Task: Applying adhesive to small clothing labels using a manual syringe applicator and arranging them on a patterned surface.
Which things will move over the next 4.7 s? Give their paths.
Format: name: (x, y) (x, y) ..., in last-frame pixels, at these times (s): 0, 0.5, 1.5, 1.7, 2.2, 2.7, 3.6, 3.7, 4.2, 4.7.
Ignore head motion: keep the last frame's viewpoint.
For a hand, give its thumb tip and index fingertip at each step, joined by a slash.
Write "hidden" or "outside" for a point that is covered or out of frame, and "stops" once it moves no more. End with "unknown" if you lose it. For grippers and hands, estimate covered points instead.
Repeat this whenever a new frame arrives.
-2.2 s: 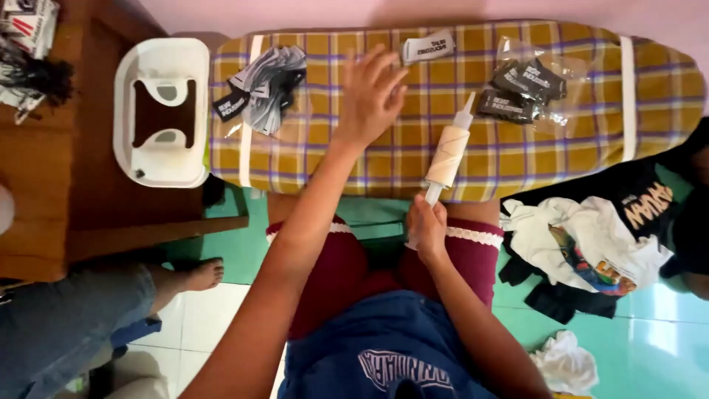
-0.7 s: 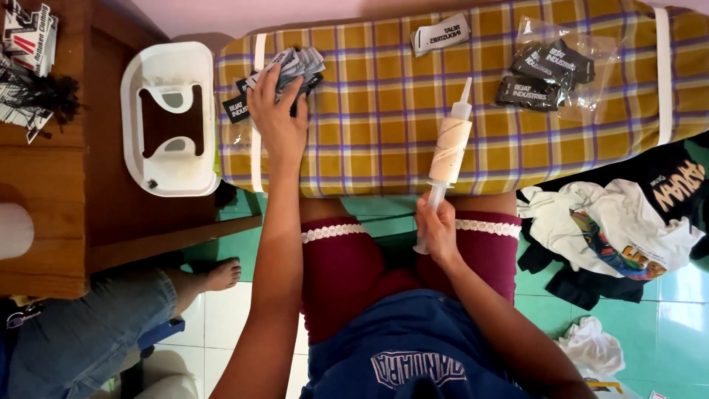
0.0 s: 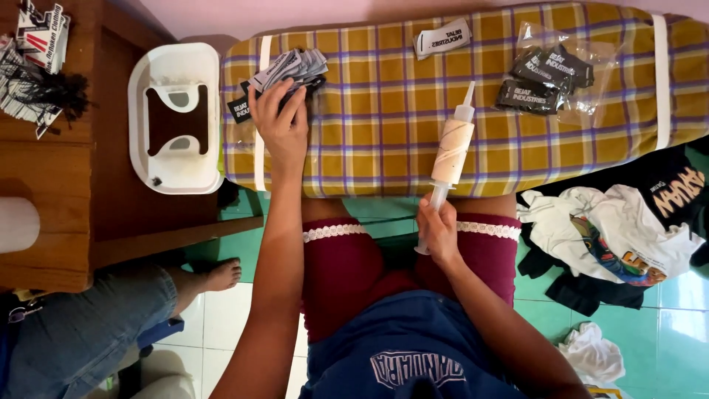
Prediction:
plastic syringe with cream roller sleeve: (451, 153) (451, 155) (452, 155) (463, 153) (489, 156) (420, 161) (460, 162) (479, 175) (466, 175) (460, 169)
black clothing label with gray reverse: hidden (287, 109) (257, 88) (286, 102) (427, 142) (436, 151) (421, 161) stops
left hand: (300, 90)/(306, 86) (291, 95)/(294, 94) (255, 69)/(244, 67) (314, 76)/(302, 71) (425, 159)/(412, 145) (402, 154)/(406, 132) (405, 153)/(405, 150) (406, 154)/(405, 154) stops
right hand: (424, 198)/(421, 222) (423, 197)/(420, 223) (423, 192)/(421, 217) (431, 190)/(426, 215) (450, 191)/(440, 210) (411, 208)/(403, 221) (443, 206)/(433, 220) (442, 213)/(434, 222) (438, 216)/(427, 218) (442, 212)/(429, 208)

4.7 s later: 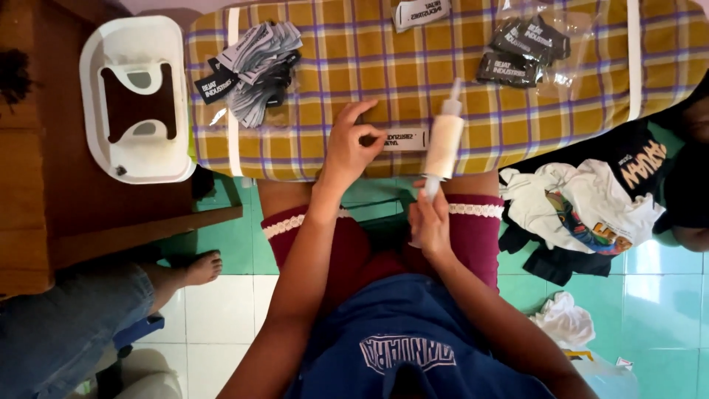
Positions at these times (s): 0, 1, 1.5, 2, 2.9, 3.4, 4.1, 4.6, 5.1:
plastic syringe with cream roller sleeve: (443, 147) (467, 136) (435, 139) (395, 142) (456, 136) (457, 139) (437, 144) (400, 143) (416, 147)
black clothing label with gray reverse: (403, 140) (404, 146) (379, 114) (369, 134) (379, 121) (389, 127) (394, 132) (379, 144) (387, 139)
left hand: (384, 133)/(383, 137) (392, 153)/(396, 145) (370, 119)/(364, 113) (372, 136)/(371, 100) (372, 144)/(385, 134) (400, 154)/(396, 145) (381, 138)/(375, 135) (376, 137)/(374, 135) (375, 137)/(373, 136)
right hand: (426, 191)/(413, 188) (442, 180)/(427, 170) (413, 192)/(406, 181) (392, 187)/(389, 195) (436, 180)/(422, 178) (434, 182)/(421, 179) (411, 191)/(406, 187) (406, 188)/(391, 191) (407, 194)/(396, 194)

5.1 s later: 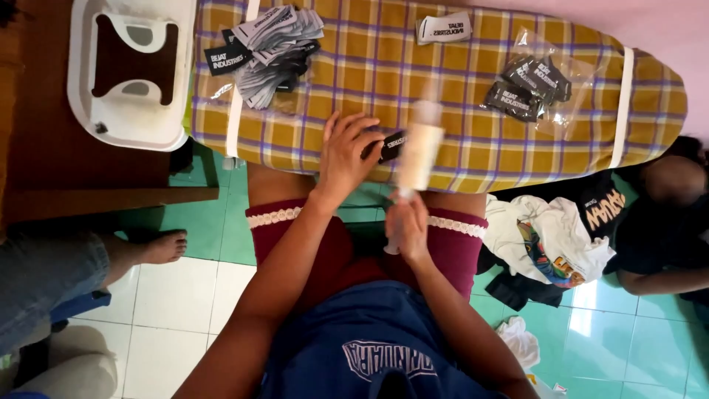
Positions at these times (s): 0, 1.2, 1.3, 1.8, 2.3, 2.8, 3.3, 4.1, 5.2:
plastic syringe with cream roller sleeve: (419, 157) (435, 166) (401, 152) (448, 158) (394, 154) (396, 153) (406, 154) (395, 150) (391, 163)
black clothing label with gray reverse: (393, 144) (395, 150) (382, 151) (396, 150) (399, 148) (397, 146) (387, 148) (392, 141) (383, 127)
left hand: (383, 140)/(381, 139) (381, 152)/(377, 143) (381, 153)/(375, 141) (379, 154)/(376, 143) (378, 153)/(376, 142) (377, 152)/(378, 140) (379, 144)/(378, 140) (371, 135)/(377, 130) (378, 129)/(383, 99)
right hand: (402, 201)/(391, 199) (419, 204)/(404, 195) (401, 200)/(387, 193) (433, 201)/(418, 191) (397, 196)/(384, 193) (399, 193)/(388, 191) (405, 187)/(391, 186) (404, 170)/(370, 197) (414, 183)/(374, 192)

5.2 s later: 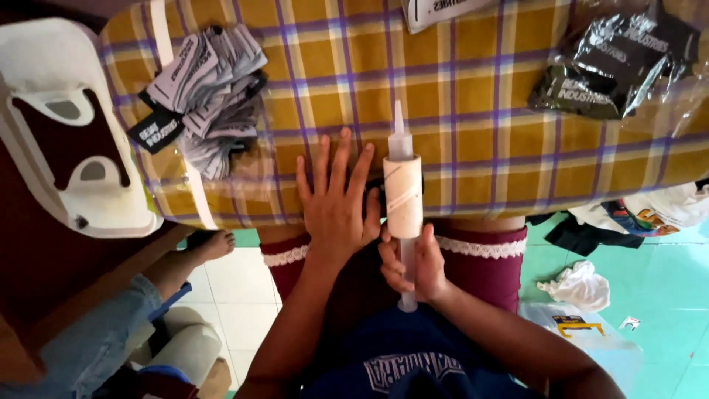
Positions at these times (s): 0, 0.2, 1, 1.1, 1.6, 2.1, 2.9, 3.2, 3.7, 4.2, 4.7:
plastic syringe with cream roller sleeve: (403, 198) (412, 195) (428, 237) (417, 212) (434, 199) (407, 202) (360, 214) (416, 201) (466, 193) (365, 201) (434, 192)
black clothing label with gray reverse: (378, 186) (385, 194) (388, 208) (385, 212) (391, 211) (374, 219) (360, 205) (399, 197) (467, 183) (366, 190) (428, 183)
left hand: (373, 185)/(372, 143) (372, 192)/(374, 150) (397, 237)/(385, 218) (384, 239)/(386, 221) (378, 234)/(380, 214) (362, 232)/(364, 225) (330, 231)/(311, 210) (342, 208)/(343, 205) (337, 199)/(341, 202) (333, 205)/(333, 207) (338, 209)/(339, 209)
right hand: (435, 224)/(386, 239) (443, 221)/(390, 234) (465, 276)/(409, 293) (450, 241)/(402, 257) (461, 234)/(427, 246) (426, 241)/(401, 246) (378, 249)/(359, 256) (428, 240)/(407, 243) (468, 237)/(447, 236) (377, 239)/(361, 245) (443, 233)/(424, 241)

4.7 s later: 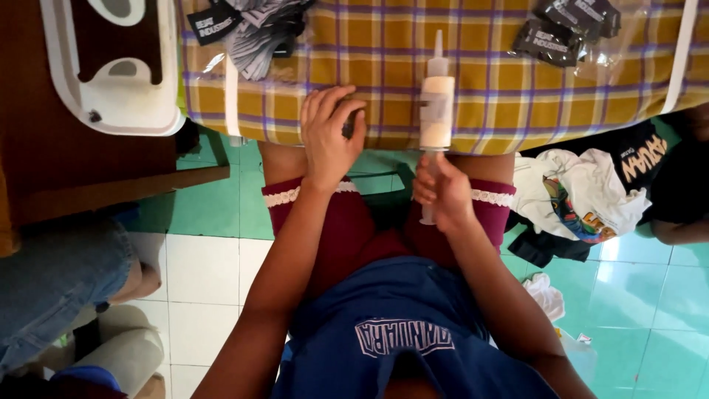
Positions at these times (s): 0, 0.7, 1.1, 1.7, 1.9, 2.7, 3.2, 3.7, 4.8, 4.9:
plastic syringe with cream roller sleeve: (436, 114) (407, 108) (374, 120) (401, 114) (405, 111) (405, 106) (417, 101) (416, 102) (426, 99) (427, 99)
black clothing label with gray reverse: (432, 107) (397, 110) (378, 111) (412, 105) (420, 101) (420, 94) hidden hidden (419, 87) (420, 86)
left hand: (360, 110)/(362, 107) (357, 108)/(361, 105) (351, 111)/(355, 110) (418, 113)/(400, 86) (426, 108)/(404, 77) (422, 76)/(426, 76) (419, 100)/(411, 59) (409, 84)/(417, 66) (419, 95)/(406, 86) (420, 96)/(408, 88)
right hand: (442, 152)/(423, 164) (411, 146)/(398, 161) (384, 153)/(375, 165) (403, 149)/(386, 162) (409, 147)/(390, 161) (414, 142)/(395, 156) (425, 137)/(412, 153) (423, 138)/(412, 155) (429, 137)/(410, 151) (429, 137)/(409, 150)

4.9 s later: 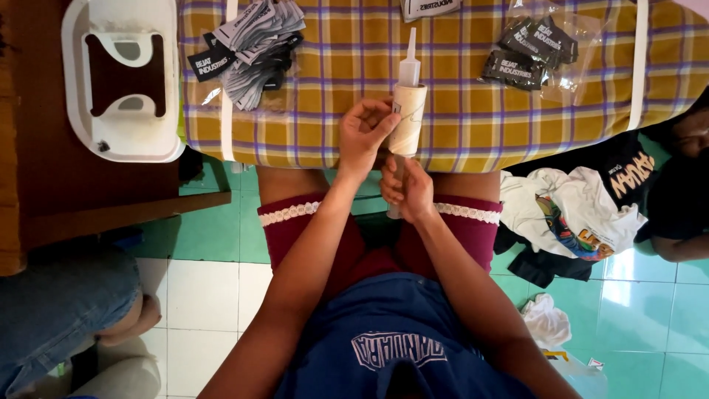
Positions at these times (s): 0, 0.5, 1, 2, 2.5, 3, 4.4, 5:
plastic syringe with cream roller sleeve: (407, 121) (417, 116) (418, 116) (438, 114) (449, 114) (449, 114) (399, 122) (421, 126)
black clothing label with gray reverse: (397, 109) (411, 109) (410, 110) (371, 106) (371, 106) (371, 106) (377, 123) (387, 128)
left hand: (399, 117)/(388, 111) (412, 128)/(408, 115) (409, 125)/(407, 121) (354, 121)/(352, 124) (658, 218)/(678, 230) unknown
right hand: (411, 155)/(394, 168) (416, 152)/(400, 165) (416, 153)/(400, 165) (432, 149)/(413, 158) (439, 149)/(418, 155) (437, 149)/(418, 156) (413, 159)/(396, 172) (420, 170)/(405, 178)

